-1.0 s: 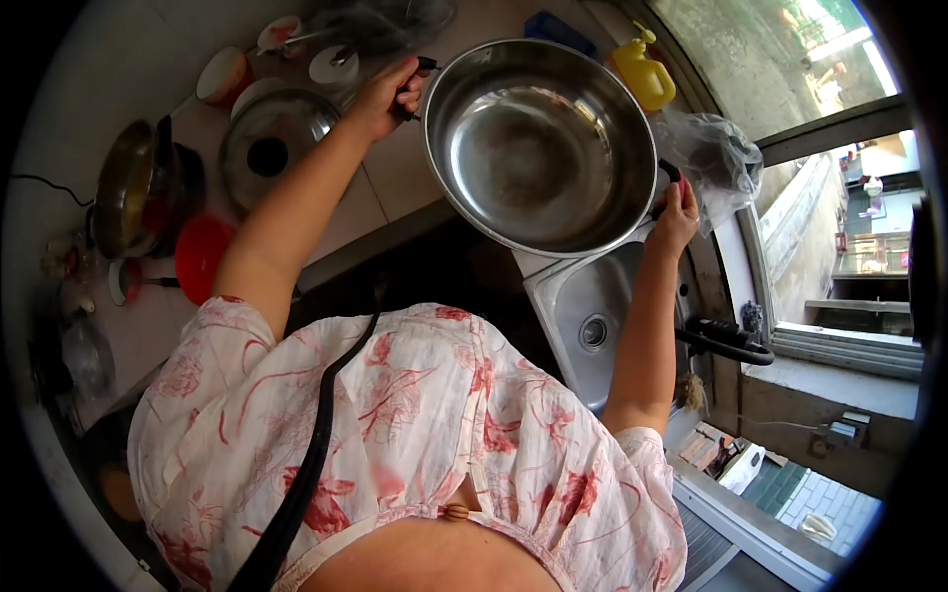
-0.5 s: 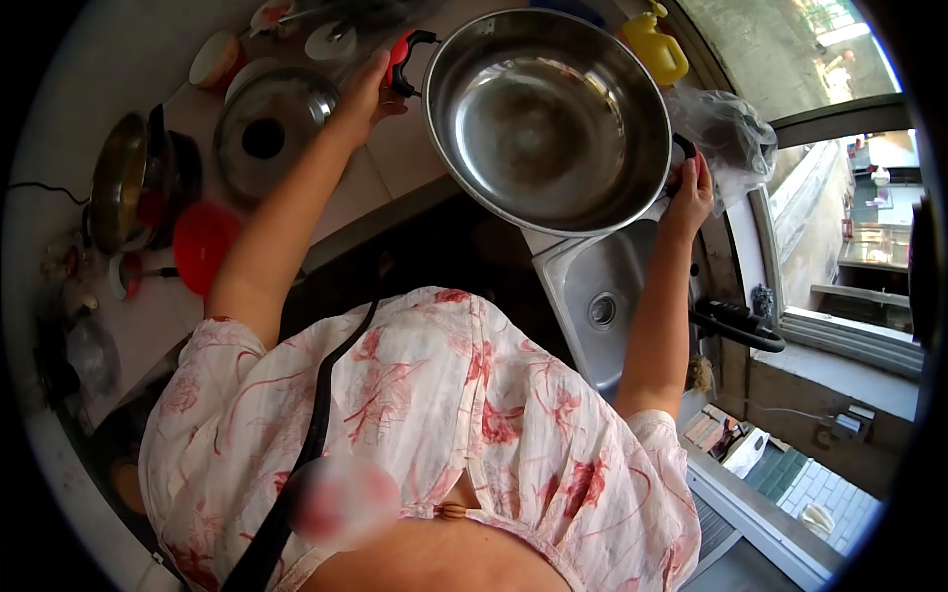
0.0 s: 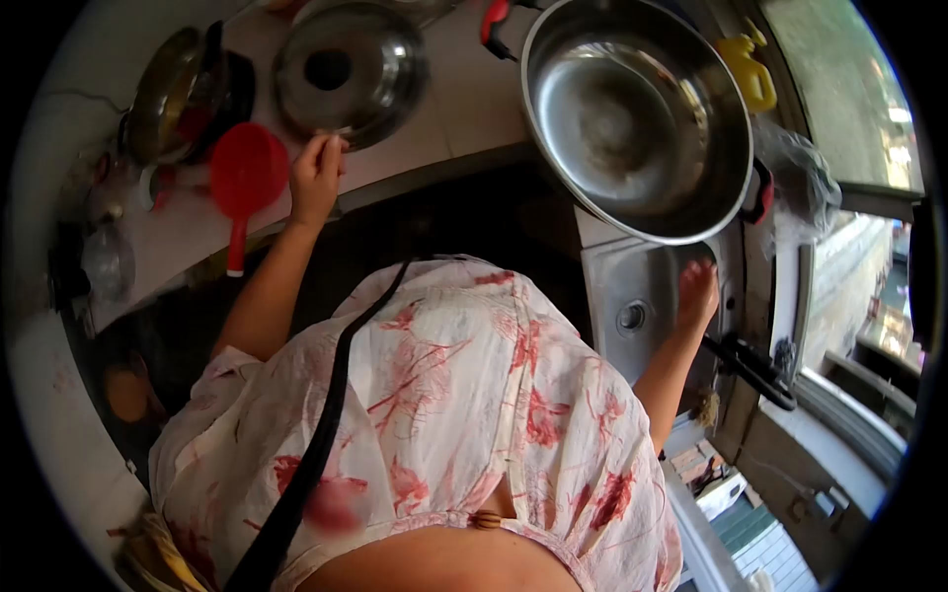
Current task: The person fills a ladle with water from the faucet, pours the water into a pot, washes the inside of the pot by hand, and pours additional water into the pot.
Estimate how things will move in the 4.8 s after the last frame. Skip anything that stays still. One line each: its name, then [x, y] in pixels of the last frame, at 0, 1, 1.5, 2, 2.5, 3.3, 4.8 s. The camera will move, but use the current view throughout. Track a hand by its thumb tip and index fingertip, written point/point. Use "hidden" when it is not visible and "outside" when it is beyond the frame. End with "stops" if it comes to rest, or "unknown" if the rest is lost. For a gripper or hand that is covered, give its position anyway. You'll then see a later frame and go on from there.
red plastic ladle: [247, 173] [310, 49] [755, 362] [694, 354] [691, 349] [696, 355] [699, 356]
left hand: [338, 135]/[347, 143] [295, 166]/[306, 146] [677, 382]/[675, 346] [650, 352]/[639, 343] [651, 344]/[641, 340] [654, 358]/[644, 349] [652, 362]/[646, 350]
right hand: [705, 267]/[697, 263] [644, 326]/[639, 324] [705, 398]/[711, 393] [701, 356]/[711, 348] [673, 385]/[675, 379] [654, 380]/[651, 375] [661, 380]/[657, 373]

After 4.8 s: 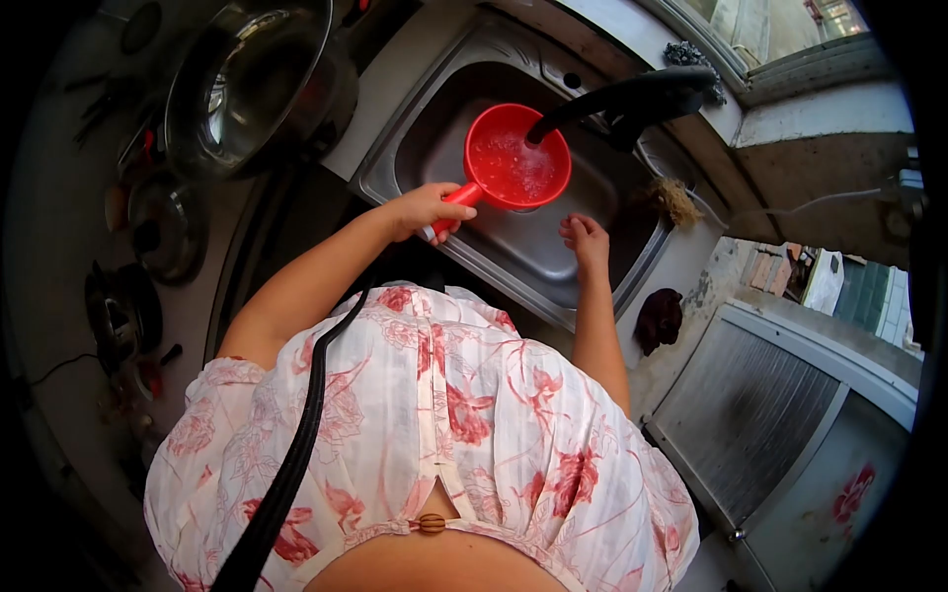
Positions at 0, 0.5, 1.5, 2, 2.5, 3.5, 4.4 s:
red plastic ladle: [515, 157] [516, 159] [509, 160] [505, 160] [504, 160] [502, 161] [496, 157]
right hand: [575, 219]/[568, 216] [571, 220]/[565, 217] [566, 221]/[561, 218] [563, 221]/[557, 219] [561, 219]/[556, 217] [586, 145]/[591, 140] [579, 124]/[575, 121]

